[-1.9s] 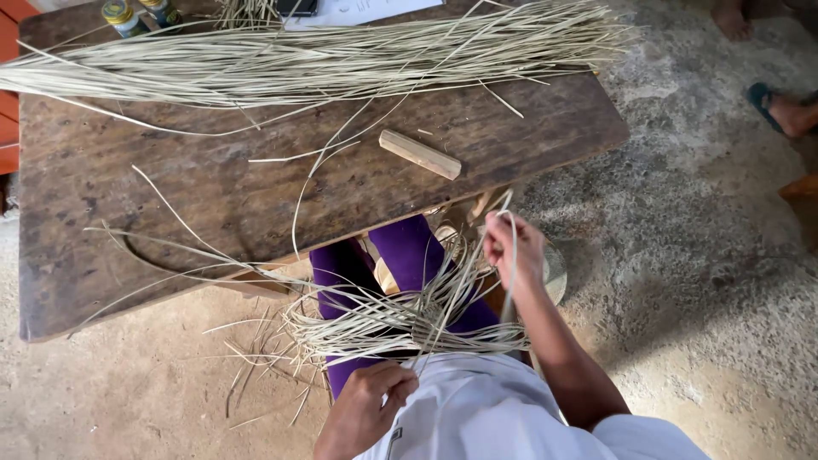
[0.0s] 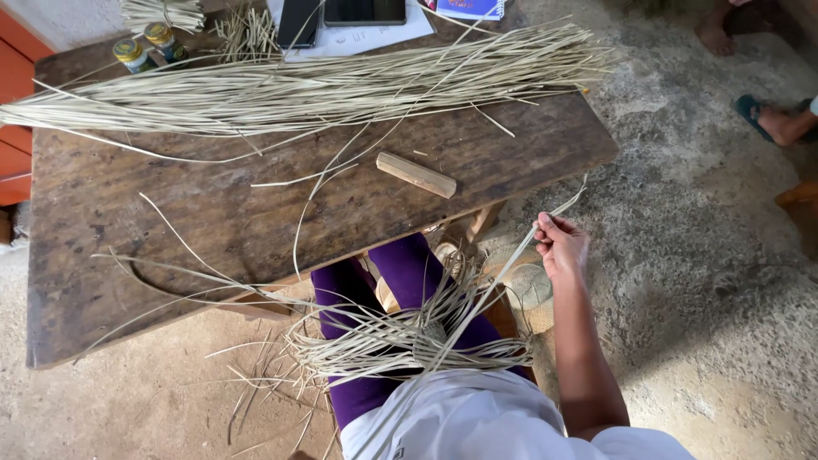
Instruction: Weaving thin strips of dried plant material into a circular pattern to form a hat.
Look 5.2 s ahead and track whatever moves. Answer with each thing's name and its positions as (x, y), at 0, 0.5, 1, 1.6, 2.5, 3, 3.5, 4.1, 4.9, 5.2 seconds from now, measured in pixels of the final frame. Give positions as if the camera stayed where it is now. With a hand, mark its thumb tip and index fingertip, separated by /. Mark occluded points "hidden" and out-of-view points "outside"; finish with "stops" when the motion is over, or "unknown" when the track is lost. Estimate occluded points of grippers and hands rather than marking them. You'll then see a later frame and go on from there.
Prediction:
partly woven straw hat with loose strands: (427, 339) (427, 339) (427, 339) (419, 335) (449, 335) (433, 335) (427, 336) stops
long thin dried plant strip: (467, 322) (508, 292) (411, 295) (400, 322) hidden hidden hidden hidden hidden hidden
right hand: (542, 215)/(543, 216) (569, 217)/(571, 218) (576, 211)/(605, 195) (412, 344)/(409, 352) (477, 326)/(451, 337) (430, 301)/(428, 310) (404, 331)/(413, 332) (407, 342)/(417, 335) stops

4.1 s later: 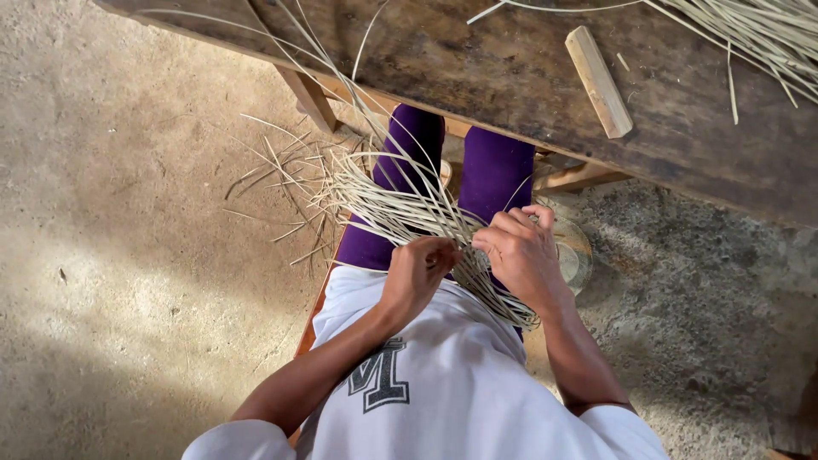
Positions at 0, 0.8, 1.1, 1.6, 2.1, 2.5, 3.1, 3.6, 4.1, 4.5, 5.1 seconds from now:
left hand: (464, 257)/(459, 253) (252, 179)/(247, 178) (428, 233)/(413, 215) (458, 256)/(460, 256) (459, 249)/(461, 248) (460, 249)/(463, 250) (463, 252)/(466, 250) (459, 261)/(465, 259) (458, 255)/(469, 251) (464, 253)/(469, 253) (462, 261)/(462, 253)
right hand: (468, 244)/(481, 244) (469, 241)/(478, 241) (469, 239)/(477, 238) (470, 239)/(476, 240) (485, 248)/(489, 249) (484, 252)/(485, 247) (477, 253)/(472, 257) (468, 242)/(457, 242) (475, 262)/(466, 264) (475, 262)/(461, 261) (460, 238)/(461, 239)

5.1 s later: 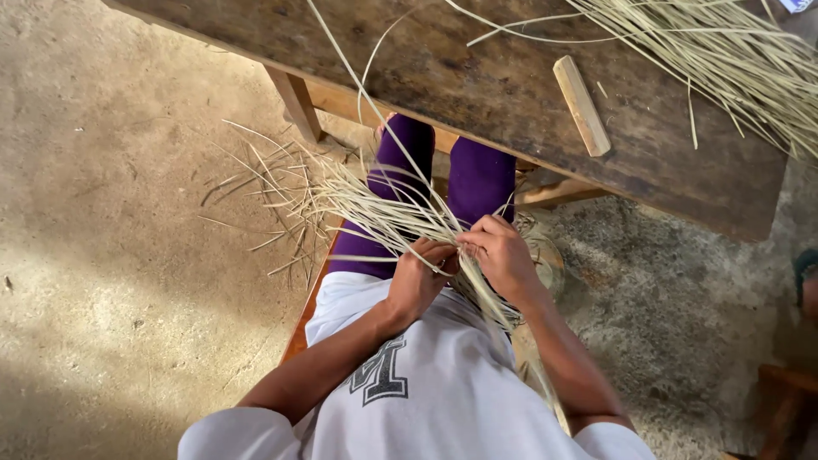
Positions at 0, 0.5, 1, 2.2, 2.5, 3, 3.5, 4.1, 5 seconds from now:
left hand: (458, 265)/(458, 257) (462, 253)/(467, 258) (471, 254)/(471, 251) (467, 249)/(467, 248) (465, 247)/(467, 248) (469, 259)/(459, 262) (474, 249)/(472, 256) stops
right hand: (458, 242)/(459, 243) (472, 261)/(468, 264) (473, 255)/(464, 254) (479, 261)/(479, 265) (478, 262)/(471, 265) (459, 199)/(455, 210) (488, 243)/(483, 244) (489, 259)/(480, 265) (490, 260)/(481, 268)

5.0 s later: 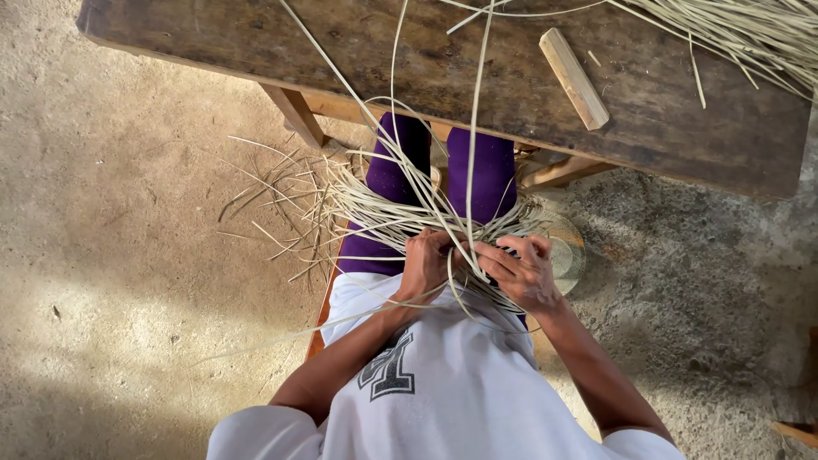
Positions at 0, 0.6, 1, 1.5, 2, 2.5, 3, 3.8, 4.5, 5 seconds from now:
left hand: (470, 243)/(466, 248) (472, 249)/(465, 253) (473, 242)/(463, 251) (477, 233)/(466, 228) (477, 225)/(469, 211) (381, 138)/(388, 136) (265, 50)/(272, 69) (455, 254)/(453, 250) (461, 243)/(456, 251) (462, 231)/(454, 249)
right hand: (492, 250)/(483, 259) (466, 231)/(472, 237) (475, 239)/(467, 238) (520, 300)/(484, 242) (492, 309)/(453, 236) (509, 320)/(478, 291) (534, 322)/(519, 322) (461, 252)/(470, 260) (456, 255)/(461, 260) (458, 259)/(459, 262)

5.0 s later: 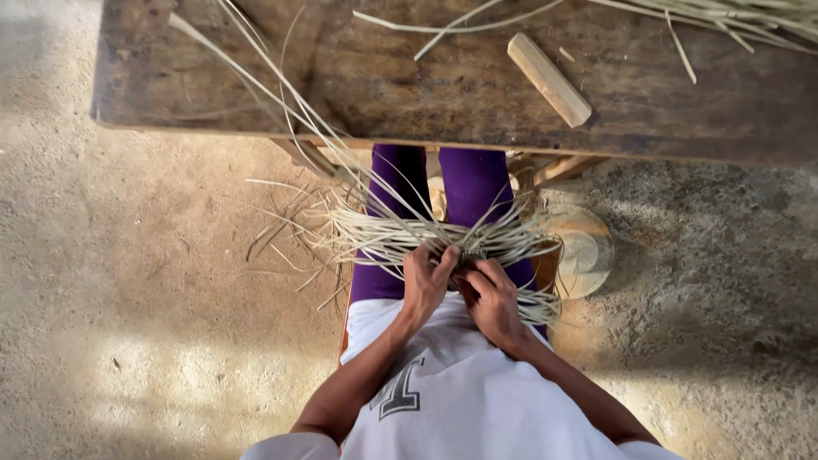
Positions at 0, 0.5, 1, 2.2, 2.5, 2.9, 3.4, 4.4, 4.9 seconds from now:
long thin dried plant strip: (511, 20) (511, 20) outside (737, 163) (701, 205) (694, 205) (662, 190) (683, 216) (500, 229)
left hand: (455, 245)/(451, 262) (458, 249)/(451, 243) (407, 233)/(374, 211) (346, 287)/(346, 277) (233, 259)/(231, 241) (470, 253)/(485, 243) (406, 263)/(415, 275) (422, 281)/(423, 286) (273, 279)/(260, 264)
right hand: (455, 273)/(457, 275) (487, 212)/(490, 210) (467, 35)/(467, 52) (528, 209)/(525, 211) (550, 203)/(550, 200) (483, 254)/(485, 254) (507, 232)/(504, 235) (548, 211)/(546, 211) (601, 205)/(604, 203)

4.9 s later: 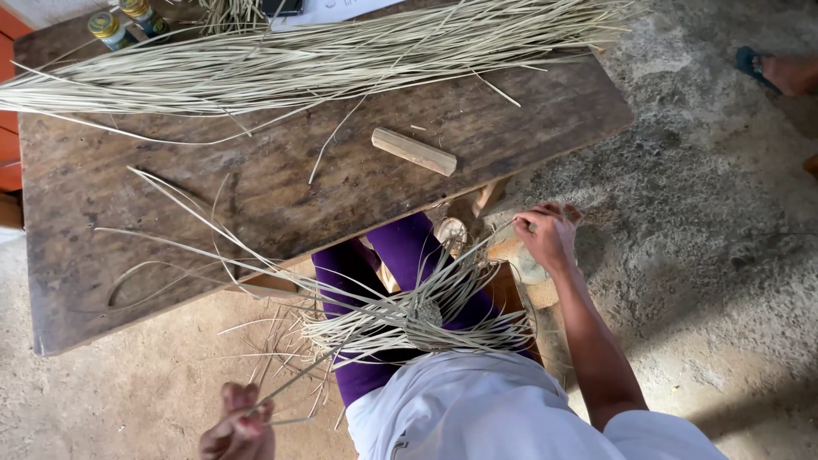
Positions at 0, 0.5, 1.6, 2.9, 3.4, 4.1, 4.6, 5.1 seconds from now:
long thin dried plant strip: (396, 299) (382, 313) (437, 260) (493, 244) (454, 206) (381, 224) hidden hidden
right hand: (514, 222)/(517, 218) (557, 227)/(554, 229) (508, 277)/(507, 273) (614, 134)/(612, 136) (601, 141)/(607, 151) (394, 309)/(400, 312) (400, 318)/(402, 318) (399, 319)/(394, 316)

